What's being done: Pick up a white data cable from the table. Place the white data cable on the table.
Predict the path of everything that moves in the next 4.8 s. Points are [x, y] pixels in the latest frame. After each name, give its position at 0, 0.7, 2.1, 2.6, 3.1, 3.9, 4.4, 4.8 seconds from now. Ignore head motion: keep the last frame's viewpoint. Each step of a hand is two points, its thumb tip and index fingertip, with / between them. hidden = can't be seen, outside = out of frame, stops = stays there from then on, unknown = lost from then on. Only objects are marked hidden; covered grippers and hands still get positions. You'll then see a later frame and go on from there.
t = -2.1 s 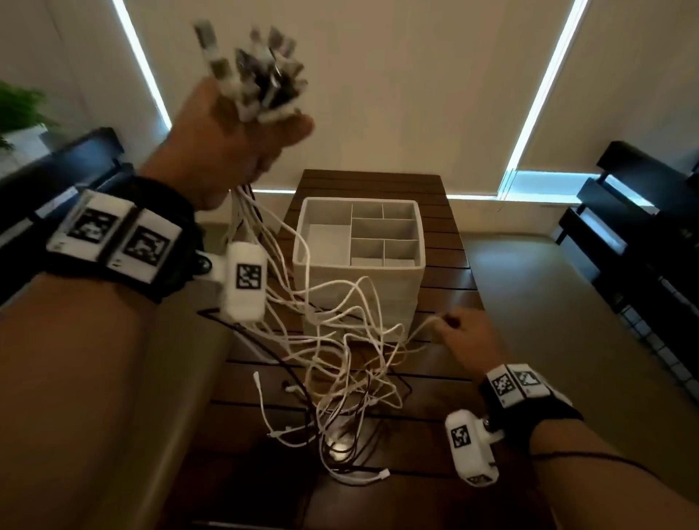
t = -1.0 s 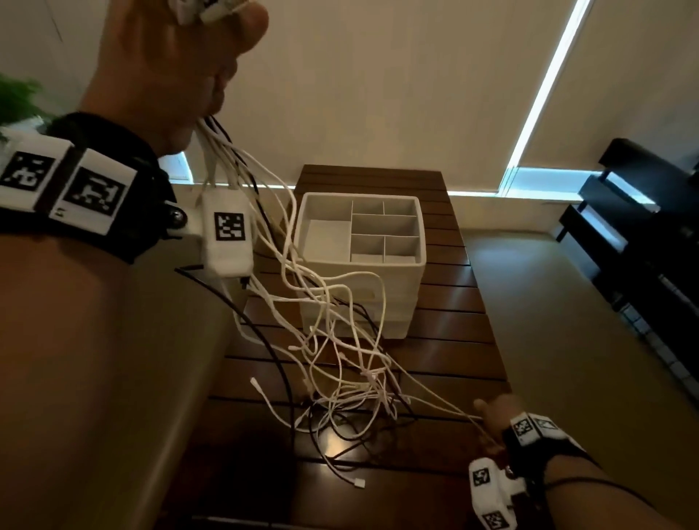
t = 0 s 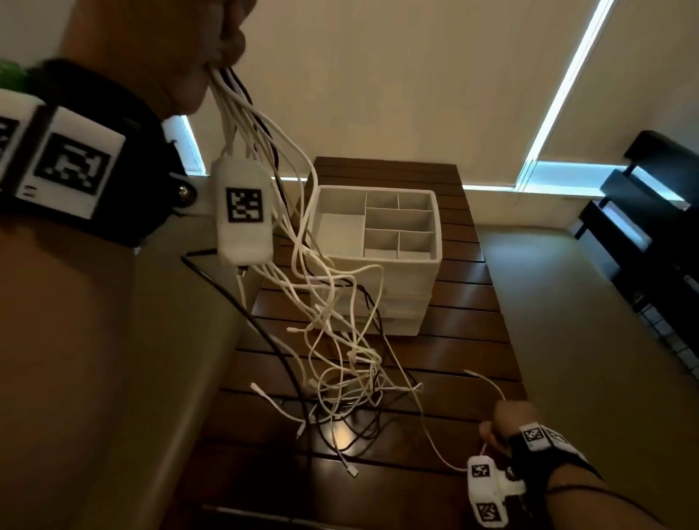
bundle of white and black data cables: [342, 276] [355, 245] [401, 404] [401, 382] [404, 380] [402, 385] [412, 397] [396, 379]

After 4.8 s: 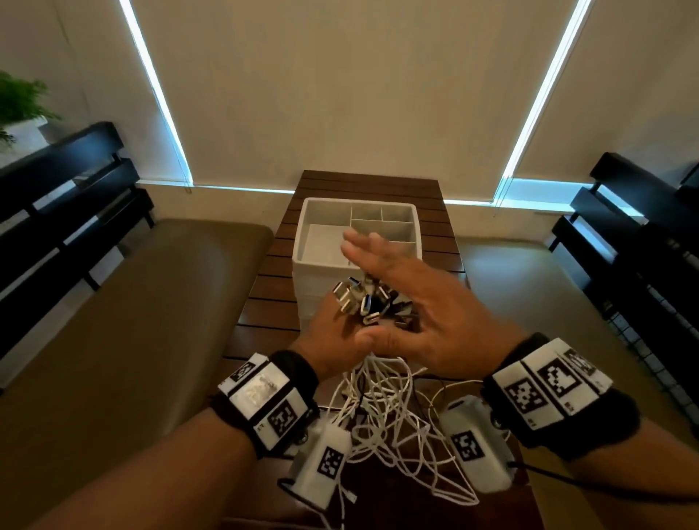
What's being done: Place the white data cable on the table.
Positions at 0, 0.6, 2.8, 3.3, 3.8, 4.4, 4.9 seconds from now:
bundle of white and black data cables: [377, 372] [383, 391] [382, 361] [378, 365] [379, 331] [355, 304] [359, 313]
left hand: [406, 306]/[411, 272] [406, 315]/[409, 298] [393, 317]/[399, 288] [413, 306]/[427, 287] [407, 286]/[416, 268] [351, 225]/[354, 248] [316, 230]/[326, 258]
right hand: [358, 329]/[347, 235] [354, 310]/[334, 257] [373, 300]/[384, 286] [366, 313]/[376, 214] [350, 361]/[368, 255] [345, 307]/[344, 309] [369, 331]/[367, 320]

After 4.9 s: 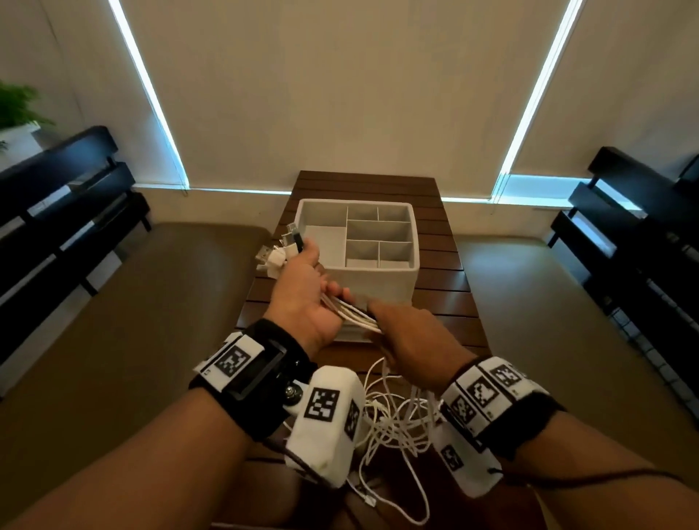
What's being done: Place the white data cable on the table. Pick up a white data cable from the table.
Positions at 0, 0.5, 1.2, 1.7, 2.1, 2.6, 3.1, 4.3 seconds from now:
bundle of white and black data cables: [355, 315] [352, 326] [362, 347] [375, 351] [374, 335] [373, 343] [367, 326] [396, 305]
left hand: [310, 231]/[320, 261] [332, 229]/[321, 280] [357, 262]/[325, 295] [406, 335]/[408, 330] [389, 361]/[400, 333] [404, 343]/[405, 343] [381, 303]/[384, 310] [410, 302]/[410, 317]
right hand: [366, 333]/[364, 322] [342, 339]/[347, 347] [390, 334]/[397, 332] [378, 316]/[382, 311] [388, 317]/[390, 314] [377, 298]/[375, 286] [373, 325]/[381, 283] [349, 374]/[348, 369]

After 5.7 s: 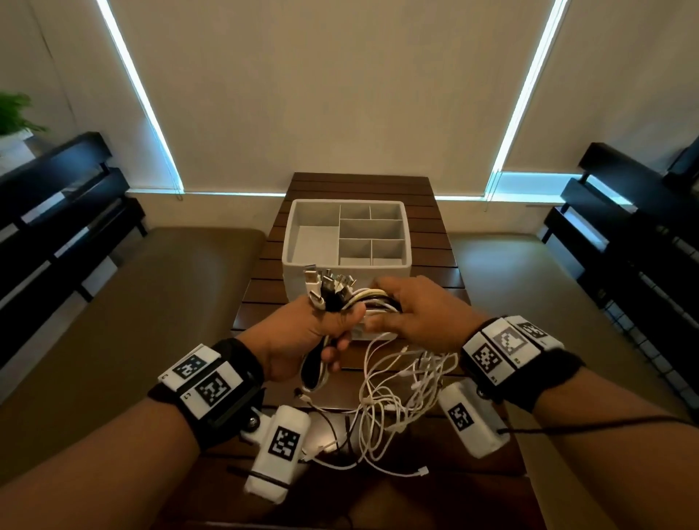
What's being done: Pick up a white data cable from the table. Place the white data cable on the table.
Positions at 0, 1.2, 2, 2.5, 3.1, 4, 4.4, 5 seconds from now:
bundle of white and black data cables: [352, 322] [356, 329] [352, 319] [360, 312] [365, 302] [368, 318] [370, 312] [359, 312]
left hand: [365, 307]/[372, 317] [387, 280]/[384, 292] [364, 282]/[360, 286] [370, 280]/[381, 282] [388, 296]/[395, 283] [398, 281]/[384, 294] [404, 288]/[399, 295] [375, 269]/[373, 280]
right hand: [360, 321]/[360, 303] [355, 309]/[343, 319] [351, 319]/[357, 309] [339, 343]/[343, 316] [358, 351]/[343, 342] [368, 370]/[363, 362] [351, 346]/[346, 327] [358, 345]/[361, 340]

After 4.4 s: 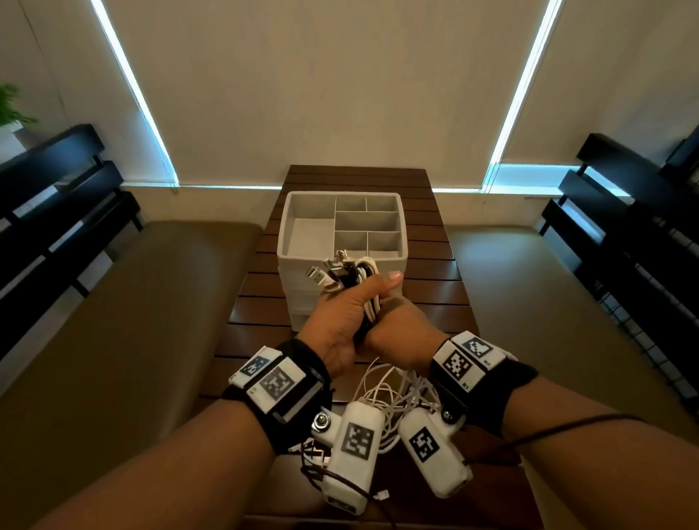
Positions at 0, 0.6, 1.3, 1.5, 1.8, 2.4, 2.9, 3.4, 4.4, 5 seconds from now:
bundle of white and black data cables: [365, 304] [354, 304] [354, 300] [355, 292] [338, 271] [337, 314] [360, 311] [367, 311] [352, 316] [359, 290]
left hand: [399, 280]/[394, 287] [369, 261]/[368, 271] [372, 264]/[383, 275] [380, 260]/[380, 273] [376, 256]/[369, 271] [360, 258]/[337, 267] [390, 294]/[379, 300] [387, 352]/[393, 325] [375, 314]/[373, 320] [387, 286]/[396, 299]
right hand: [346, 338]/[341, 319] [353, 337]/[355, 333] [351, 350]/[353, 342] [355, 325]/[353, 319] [350, 318]/[351, 318] [368, 359]/[373, 343] [386, 313]/[391, 310] [382, 322]/[381, 303] [380, 293]/[403, 251] [345, 350]/[334, 325]

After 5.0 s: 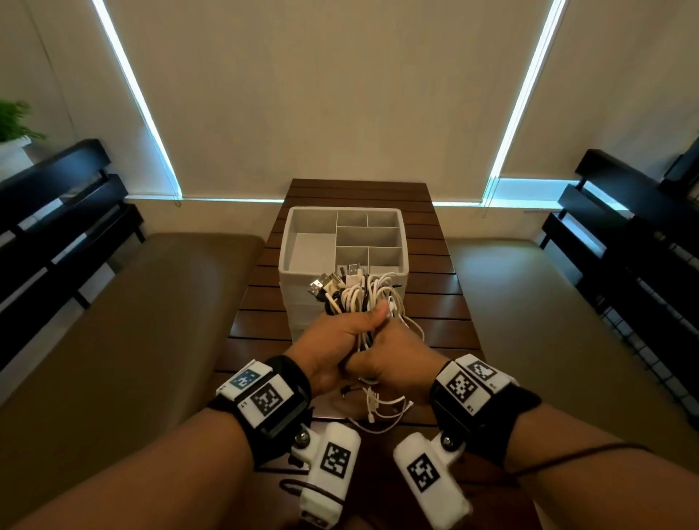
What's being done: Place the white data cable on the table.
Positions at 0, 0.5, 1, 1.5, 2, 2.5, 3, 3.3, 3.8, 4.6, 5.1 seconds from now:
bundle of white and black data cables: [360, 308] [362, 320] [361, 322] [358, 305] [333, 321] [339, 323] [346, 324] [339, 316] [350, 322] [343, 311] [346, 313]
left hand: [388, 305]/[397, 317] [387, 296]/[393, 315] [383, 300]/[399, 323] [391, 306]/[400, 318] [357, 288]/[366, 306] [355, 334]/[352, 342] [364, 323]/[377, 340] [358, 312]/[370, 323] [373, 323]/[387, 319] [374, 308]/[370, 309] [371, 292]/[375, 304]
right hand: [346, 369]/[335, 343] [353, 369]/[345, 353] [369, 385]/[376, 375] [365, 370]/[364, 363] [362, 350]/[369, 323] [355, 324]/[348, 290] [368, 317]/[357, 313] [379, 279]/[364, 300] [379, 275]/[369, 306] [369, 273]/[367, 299] [393, 272]/[388, 286]

